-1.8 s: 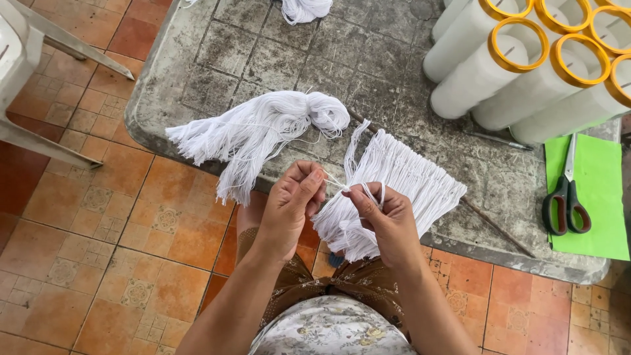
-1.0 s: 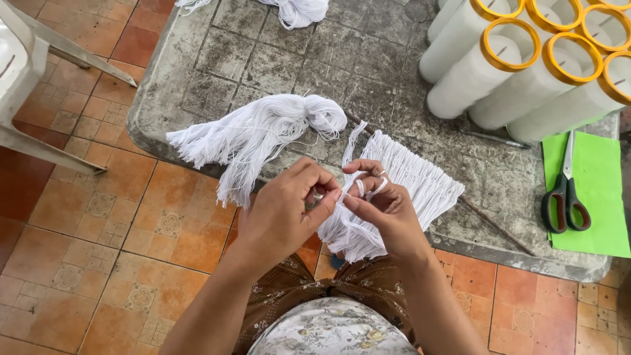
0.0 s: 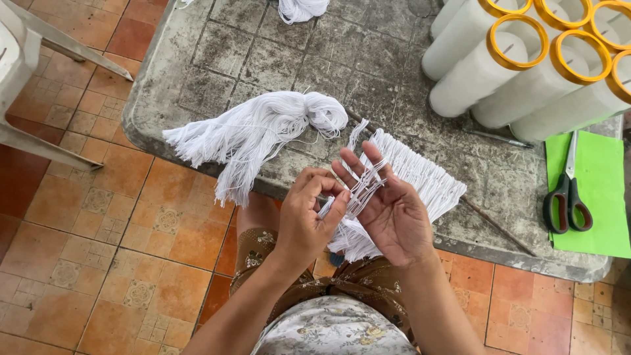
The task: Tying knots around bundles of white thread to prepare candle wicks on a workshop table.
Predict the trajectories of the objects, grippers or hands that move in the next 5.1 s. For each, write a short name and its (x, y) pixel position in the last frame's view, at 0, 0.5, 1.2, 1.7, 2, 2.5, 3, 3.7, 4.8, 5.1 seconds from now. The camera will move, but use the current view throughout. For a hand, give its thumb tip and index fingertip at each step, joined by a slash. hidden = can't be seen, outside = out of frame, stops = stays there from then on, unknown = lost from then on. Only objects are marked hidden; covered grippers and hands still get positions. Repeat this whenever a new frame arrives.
small bunch of white thread strands: (362, 187) (366, 181) (370, 185) (370, 188) (364, 200) (354, 199) (387, 188) (352, 146) (471, 186) (385, 167)
left hand: (344, 193)/(341, 197) (335, 192)/(333, 196) (334, 191)/(334, 193) (341, 194)/(343, 194) (340, 192)/(339, 199) (345, 205)/(337, 199) (312, 203)/(316, 211) (292, 125)/(305, 123) (302, 178)/(303, 172) (291, 181)/(292, 176)
right hand: (389, 179)/(365, 146) (353, 192)/(365, 156) (352, 195)/(364, 159) (352, 202)/(363, 162) (341, 220)/(350, 169) (386, 178)/(358, 169) (480, 154)/(467, 155) (329, 157)/(334, 157) (463, 168)/(471, 168) (357, 191)/(357, 172)

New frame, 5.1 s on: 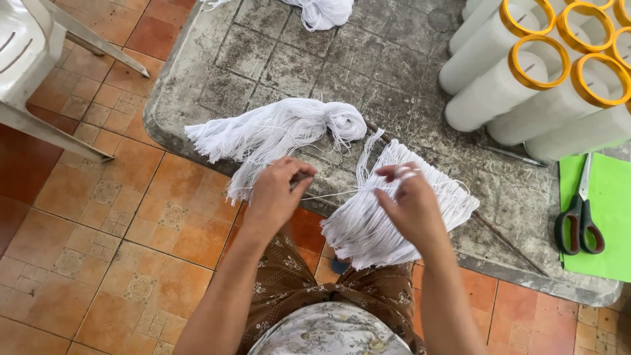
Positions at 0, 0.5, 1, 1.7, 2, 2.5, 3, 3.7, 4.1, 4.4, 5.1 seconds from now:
small bunch of white thread strands: (404, 176) (372, 174) (376, 178) (377, 173) (367, 183) (360, 184) (361, 184) (354, 189) (337, 191) (377, 194) (449, 179)
left hand: (310, 184)/(311, 179) (312, 208)/(308, 204) (343, 198)/(346, 191) (320, 180)/(322, 175) (323, 186)/(321, 181) (309, 171)/(301, 169) (302, 181)/(294, 178) (290, 190)/(284, 187) (306, 198)/(295, 199) (348, 207)/(369, 195) (289, 174)/(291, 173)
right hand: (375, 197)/(377, 178) (351, 185)/(357, 185) (348, 181)/(354, 178) (351, 186)/(357, 170) (342, 212)/(344, 195) (342, 202)/(350, 198) (342, 200)/(349, 196) (363, 163)/(346, 167) (313, 213)/(311, 186) (343, 201)/(348, 191) (451, 163)/(464, 158)

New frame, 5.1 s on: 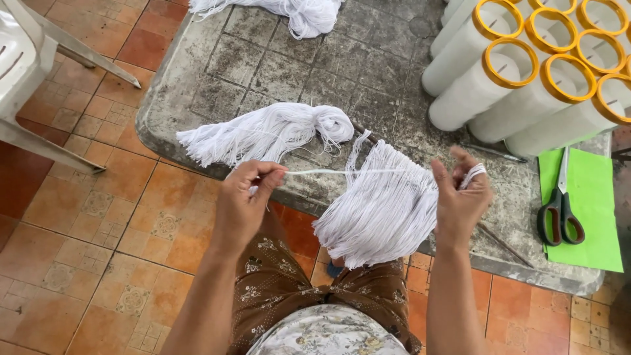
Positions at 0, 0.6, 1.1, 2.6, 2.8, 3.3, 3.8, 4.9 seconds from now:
small bunch of white thread strands: (434, 176) (361, 195) (370, 212) (356, 203) (363, 198) (365, 195) (352, 198) (408, 199)
left hand: (282, 175)/(284, 174) (332, 221)/(333, 221) (353, 210)/(353, 210) (331, 191)/(333, 195) (323, 184)/(324, 191) (338, 208)/(332, 210) (353, 198)/(351, 195) (300, 208)/(297, 218)
right hand: (437, 161)/(449, 157) (326, 205)/(321, 194) (355, 221)/(359, 213) (366, 193)/(353, 208) (360, 195)/(354, 206) (337, 213)/(339, 212) (368, 183)/(357, 197) (466, 174)/(445, 162)

